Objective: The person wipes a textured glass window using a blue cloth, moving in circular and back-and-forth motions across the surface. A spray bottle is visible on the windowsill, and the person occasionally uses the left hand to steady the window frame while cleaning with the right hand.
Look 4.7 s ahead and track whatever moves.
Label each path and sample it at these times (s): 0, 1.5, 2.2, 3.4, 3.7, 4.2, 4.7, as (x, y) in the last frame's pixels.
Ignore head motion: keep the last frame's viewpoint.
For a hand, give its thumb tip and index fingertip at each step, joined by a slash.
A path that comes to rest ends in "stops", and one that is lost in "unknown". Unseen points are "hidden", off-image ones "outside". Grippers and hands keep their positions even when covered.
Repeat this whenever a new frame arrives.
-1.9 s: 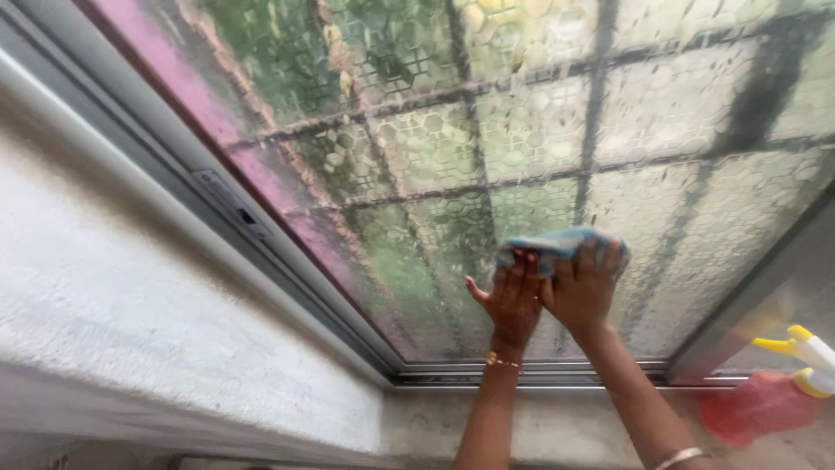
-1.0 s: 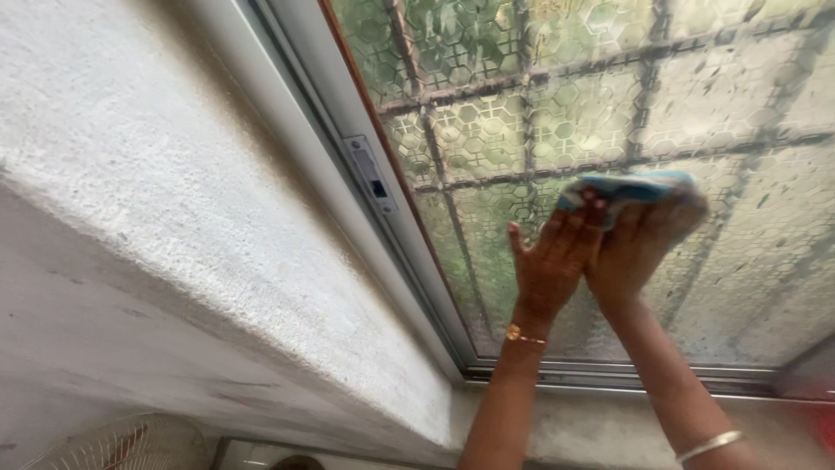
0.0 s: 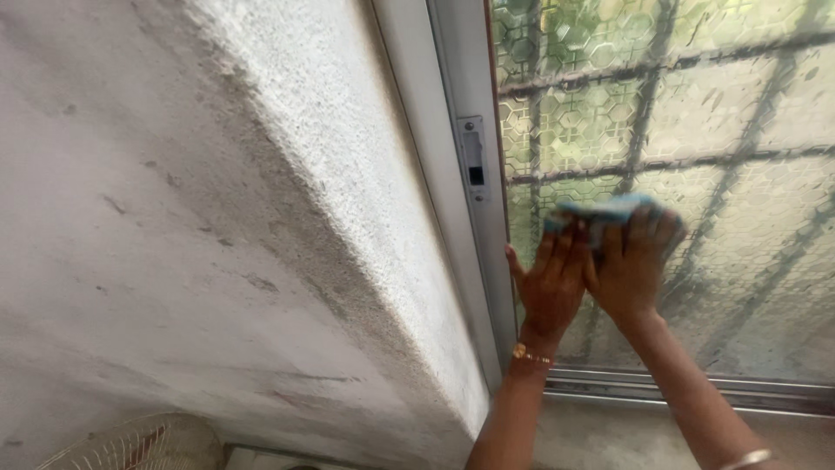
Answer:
blue cleaning cloth: (616, 219) (697, 265) (782, 295) outside outside outside outside
left hand: (580, 252)/(580, 227) (650, 291)/(667, 268) (730, 305)/(754, 280) outside outside outside outside
right hand: (580, 251)/(608, 214) (665, 287)/(697, 252) (735, 307)/(766, 275) outside outside outside outside

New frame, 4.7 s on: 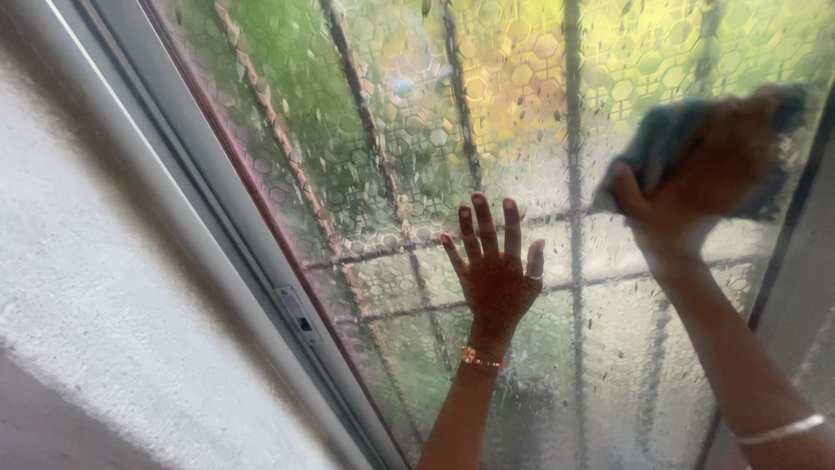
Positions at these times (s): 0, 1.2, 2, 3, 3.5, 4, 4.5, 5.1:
blue cleaning cloth: (705, 157) (548, 119) (562, 168) (494, 204) outside outside outside outside
left hand: (538, 238)/(507, 197) (530, 193)/(466, 100) (377, 218)/(325, 150) (433, 244)/(383, 191) (444, 62)/outside (451, 70)/outside (411, 49)/outside (322, 39)/(252, 11)
right hand: (615, 177)/(707, 125) (493, 188)/(518, 99) (485, 218)/(515, 132) (450, 223)/(472, 147) (480, 25)/outside outside outside outside

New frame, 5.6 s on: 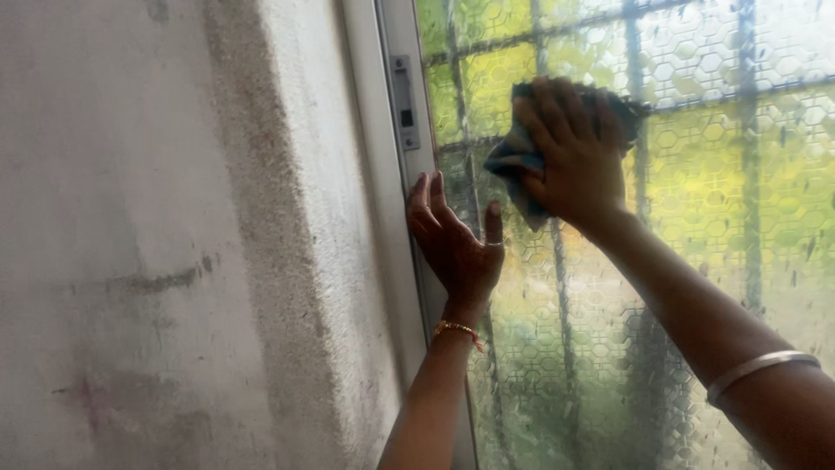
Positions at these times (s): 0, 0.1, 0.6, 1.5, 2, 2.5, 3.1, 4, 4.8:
blue cleaning cloth: (564, 144) (549, 184) (499, 193) (546, 204) (606, 204) (643, 223) (683, 248) (716, 248) outside
left hand: (496, 202)/(436, 174) (500, 213)/(436, 180) (515, 256)/(425, 198) (572, 292)/(513, 207) (621, 320)/(595, 231) (622, 319)/(596, 228) (620, 310)/(588, 221) (619, 308)/(581, 221) (709, 270)/(700, 208)
right hand: (517, 176)/(531, 110) (508, 213)/(504, 146) (465, 248)/(451, 182) (504, 246)/(503, 187) (555, 233)/(567, 169) (587, 251)/(598, 180) (631, 283)/(628, 211) (658, 267)/(691, 199) (815, 179)/outside

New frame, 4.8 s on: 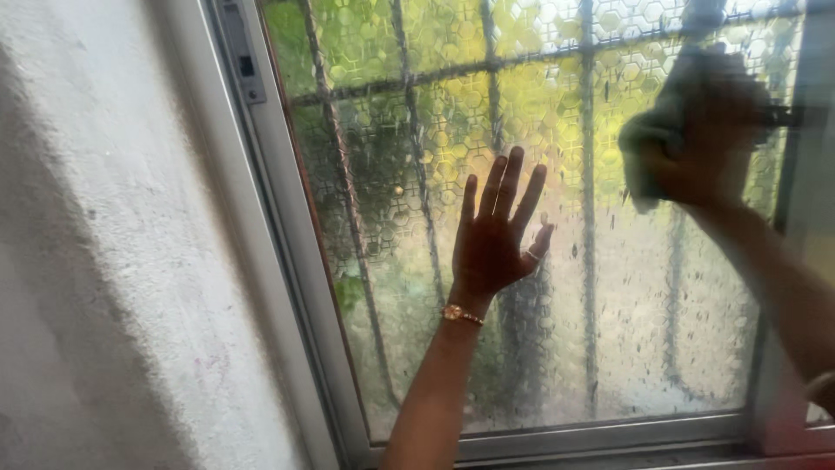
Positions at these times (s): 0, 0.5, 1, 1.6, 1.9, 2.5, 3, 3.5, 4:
blue cleaning cloth: (698, 128) (725, 129) (699, 187) (627, 215) (668, 225) (537, 222) (490, 231) (414, 232) (447, 277)
left hand: (548, 226)/(536, 169) (547, 229)/(540, 173) (552, 231)/(538, 176) (563, 240)/(534, 181) (561, 243)/(527, 184) (426, 300)/(395, 261) (387, 288)/(345, 263) (347, 318)/(300, 289) (384, 326)/(314, 281)
right hand: (638, 139)/(669, 109) (671, 138)/(720, 73) (664, 180)/(725, 138) (573, 238)/(612, 179) (602, 233)/(635, 173) (490, 246)/(518, 188) (439, 262)/(456, 195) (365, 257)/(373, 197) (395, 315)/(399, 252)

